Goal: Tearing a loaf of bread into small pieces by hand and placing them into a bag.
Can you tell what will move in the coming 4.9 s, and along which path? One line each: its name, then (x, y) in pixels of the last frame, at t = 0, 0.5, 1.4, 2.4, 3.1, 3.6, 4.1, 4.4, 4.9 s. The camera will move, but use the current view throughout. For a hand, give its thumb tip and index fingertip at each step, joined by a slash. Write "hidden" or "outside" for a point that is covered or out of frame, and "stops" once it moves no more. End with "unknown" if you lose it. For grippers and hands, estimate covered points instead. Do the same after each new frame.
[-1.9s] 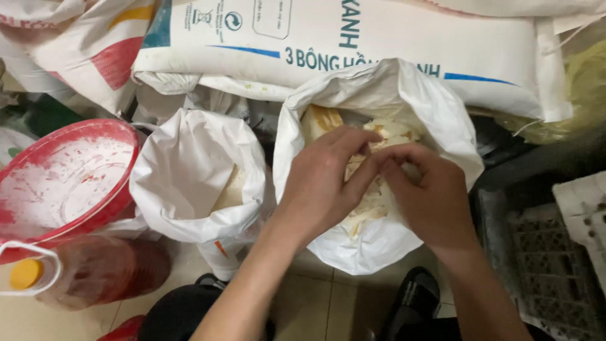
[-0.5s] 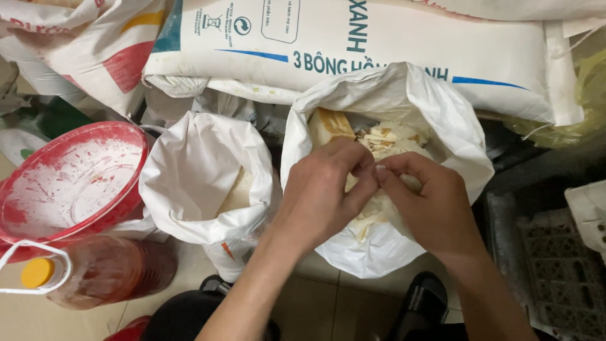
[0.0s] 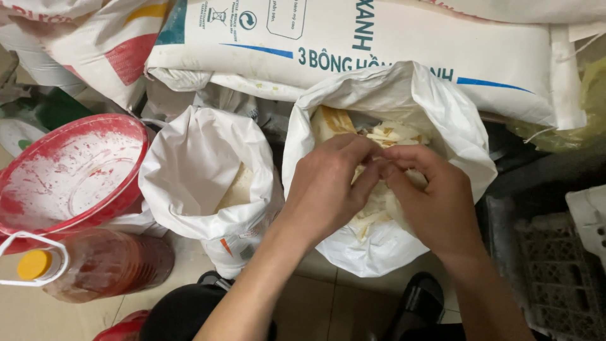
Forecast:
pale chunk of bread: (402, 189) (414, 196) (409, 191) (398, 192) (413, 190) (401, 183) (399, 174) (399, 177) (397, 180)
left hand: (381, 164)/(379, 162) (376, 149)/(365, 160) (378, 157)/(372, 158) (374, 165)/(369, 171) (406, 186)/(396, 185) (374, 163)/(375, 168) (384, 177)/(380, 168) (375, 169)/(366, 173) (377, 169)/(374, 172)
right hand: (386, 168)/(384, 156) (403, 164)/(395, 157) (397, 165)/(394, 151) (388, 166)/(383, 147) (409, 152)/(407, 147) (386, 173)/(382, 155) (389, 175)/(387, 141) (386, 174)/(387, 143) (383, 181)/(385, 145)

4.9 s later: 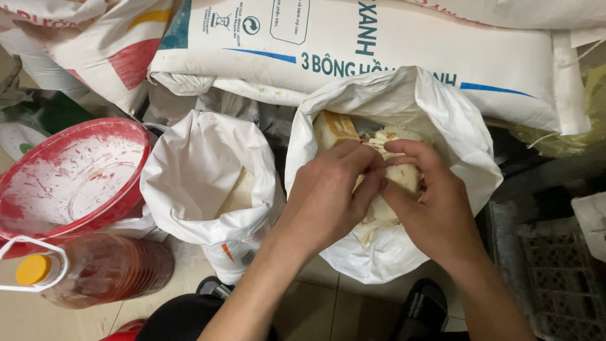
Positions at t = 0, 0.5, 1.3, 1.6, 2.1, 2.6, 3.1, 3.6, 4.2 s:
left hand: (380, 173)/(377, 175) (380, 174)/(371, 176) (372, 170)/(369, 177) (369, 153)/(362, 161) (379, 172)/(371, 180) (385, 169)/(382, 153) (367, 151)/(366, 160) (373, 164)/(367, 171) (380, 165)/(371, 174)
right hand: (386, 185)/(387, 149) (388, 181)/(385, 147) (390, 176)/(389, 145) (383, 179)/(385, 148) (389, 178)/(398, 139) (397, 179)/(410, 137) (396, 184)/(408, 139) (390, 172)/(397, 148) (394, 176)/(388, 159)

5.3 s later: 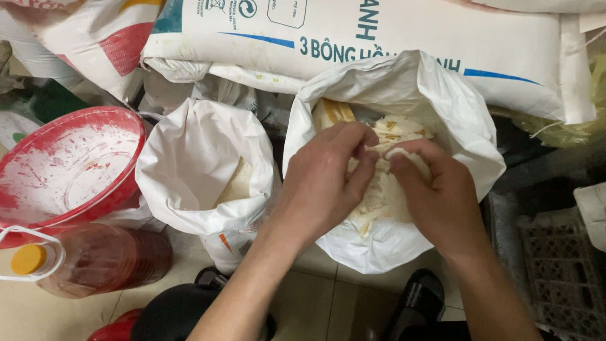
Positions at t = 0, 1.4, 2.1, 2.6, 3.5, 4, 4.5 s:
pale chunk of bread: (407, 170) (405, 173) (436, 173) (426, 164) (405, 174) stops
left hand: (372, 154)/(369, 152) (388, 157)/(382, 167) (415, 149)/(417, 154) (381, 147)/(378, 132) (382, 165)/(381, 166) (387, 161)/(385, 150) (374, 154)/(379, 143)
right hand: (397, 156)/(387, 157) (391, 178)/(402, 140) (424, 151)/(422, 155) (414, 158)/(414, 138) (392, 175)/(382, 150) (392, 166)/(391, 143) (391, 170)/(392, 148)

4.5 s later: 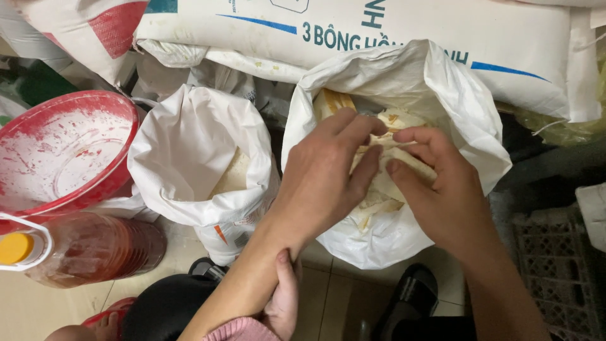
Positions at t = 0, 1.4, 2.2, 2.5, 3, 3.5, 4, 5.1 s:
left hand: (377, 148)/(382, 136) (389, 158)/(384, 148) (387, 156)/(382, 165) (376, 139)/(363, 155) (373, 142)/(366, 153) (384, 158)/(377, 166) (390, 158)/(386, 141) (369, 157)/(367, 165)
right hand: (393, 164)/(394, 142) (398, 159)/(404, 139) (398, 163)/(402, 137) (397, 161)/(404, 136) (399, 163)/(395, 143) (393, 174)/(386, 133) (389, 165)/(389, 127) (380, 167)/(384, 127)

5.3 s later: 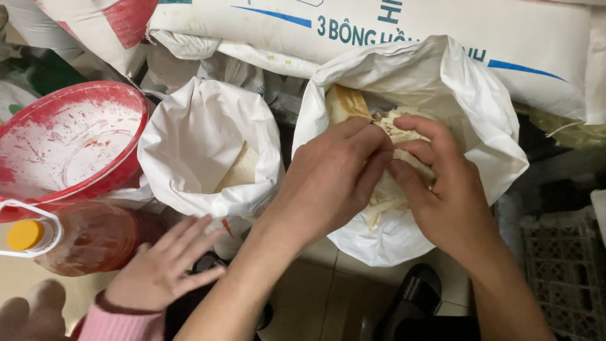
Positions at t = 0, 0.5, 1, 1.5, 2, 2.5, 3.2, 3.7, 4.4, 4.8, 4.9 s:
pale chunk of bread: (411, 167) (414, 170) (417, 164) (412, 160) (426, 163) (426, 166) (404, 158) (421, 168) (426, 174) stops
left hand: (385, 154)/(379, 162) (386, 137)/(374, 155) (391, 154)/(380, 159) (384, 153)/(384, 140) (390, 125)/(369, 143) (398, 155)/(390, 158) (387, 154)/(372, 162) (401, 156)/(392, 160) (405, 158)/(402, 163) (395, 148)/(387, 155) (401, 137)/(378, 160)
right hand: (391, 162)/(398, 124) (396, 164)/(391, 138) (402, 156)/(405, 127) (396, 155)/(404, 127) (414, 156)/(420, 132) (416, 162)/(412, 138) (406, 164)/(394, 134) (409, 165)/(405, 128) (408, 168)/(423, 118) (415, 165)/(423, 127) (411, 164)/(427, 127)

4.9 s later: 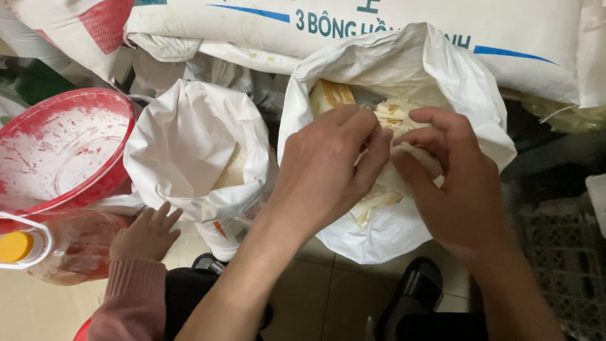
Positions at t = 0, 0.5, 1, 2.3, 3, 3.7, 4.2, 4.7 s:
pale chunk of bread: (417, 163) (416, 164) (409, 167) (421, 162) (425, 158) (430, 158) (416, 165) (415, 161)
left hand: (385, 130)/(364, 155) (386, 130)/(377, 141) (383, 152)/(370, 163) (397, 149)/(384, 158) (390, 141)/(383, 140) (381, 124)/(372, 138) (389, 153)/(380, 159) (395, 153)/(394, 141)
right hand: (399, 158)/(414, 119) (396, 161)/(405, 127) (392, 167)/(398, 123) (406, 157)/(407, 130) (409, 154)/(418, 128) (414, 147)/(418, 124) (404, 162)/(397, 137) (396, 158)/(409, 125)

